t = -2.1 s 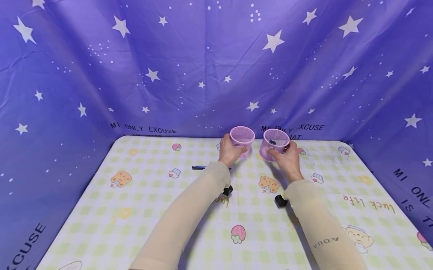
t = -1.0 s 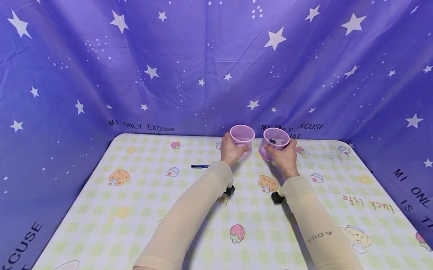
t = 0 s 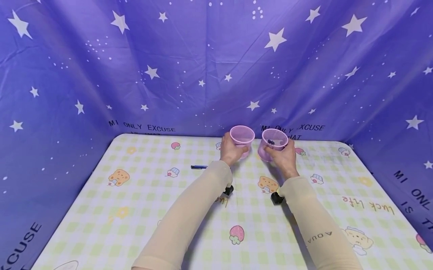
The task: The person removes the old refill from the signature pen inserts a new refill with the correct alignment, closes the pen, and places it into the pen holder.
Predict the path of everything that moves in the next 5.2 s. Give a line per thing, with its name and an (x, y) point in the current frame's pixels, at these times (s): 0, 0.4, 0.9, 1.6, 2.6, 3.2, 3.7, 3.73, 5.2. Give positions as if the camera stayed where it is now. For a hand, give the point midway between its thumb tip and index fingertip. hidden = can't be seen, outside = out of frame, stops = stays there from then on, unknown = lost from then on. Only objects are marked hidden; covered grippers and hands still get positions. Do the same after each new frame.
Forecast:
pink translucent pen holder cup: (242, 141) (241, 141) (238, 141) (236, 141) (232, 141) (229, 141) (228, 141) (228, 141) (223, 142)
pink translucent cup with dark-tipped refills: (273, 144) hidden hidden (271, 145) (266, 145) (263, 144) (261, 144) (261, 144) (255, 145)
left hand: (246, 141) (245, 142) (243, 142) (241, 142) (236, 141) (234, 141) (232, 142) (232, 142) (228, 142)

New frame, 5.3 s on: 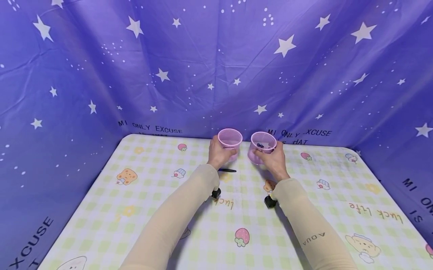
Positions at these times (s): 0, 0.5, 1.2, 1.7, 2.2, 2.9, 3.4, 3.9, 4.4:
pink translucent pen holder cup: (229, 144) (226, 145) (225, 144) (223, 144) (221, 144) (218, 144) (215, 144) (213, 144) (211, 144)
pink translucent cup with dark-tipped refills: (262, 148) (260, 148) (259, 148) (257, 148) (256, 148) (253, 147) stops

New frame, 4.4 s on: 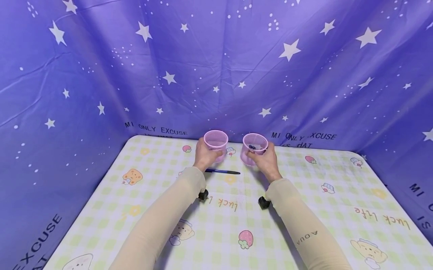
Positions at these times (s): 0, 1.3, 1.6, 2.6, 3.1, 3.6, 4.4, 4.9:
pink translucent cup with dark-tipped refills: (254, 149) (249, 149) (248, 149) (245, 149) stops

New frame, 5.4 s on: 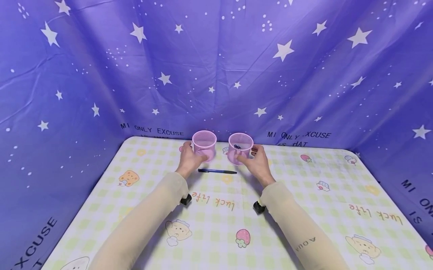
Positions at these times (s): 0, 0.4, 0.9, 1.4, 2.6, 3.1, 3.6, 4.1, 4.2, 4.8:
left hand: (204, 150) (206, 157) (206, 164) (214, 169) (216, 174) (215, 173) (216, 173) stops
right hand: (250, 151) (251, 155) (247, 162) (237, 168) (233, 175) (234, 174) stops

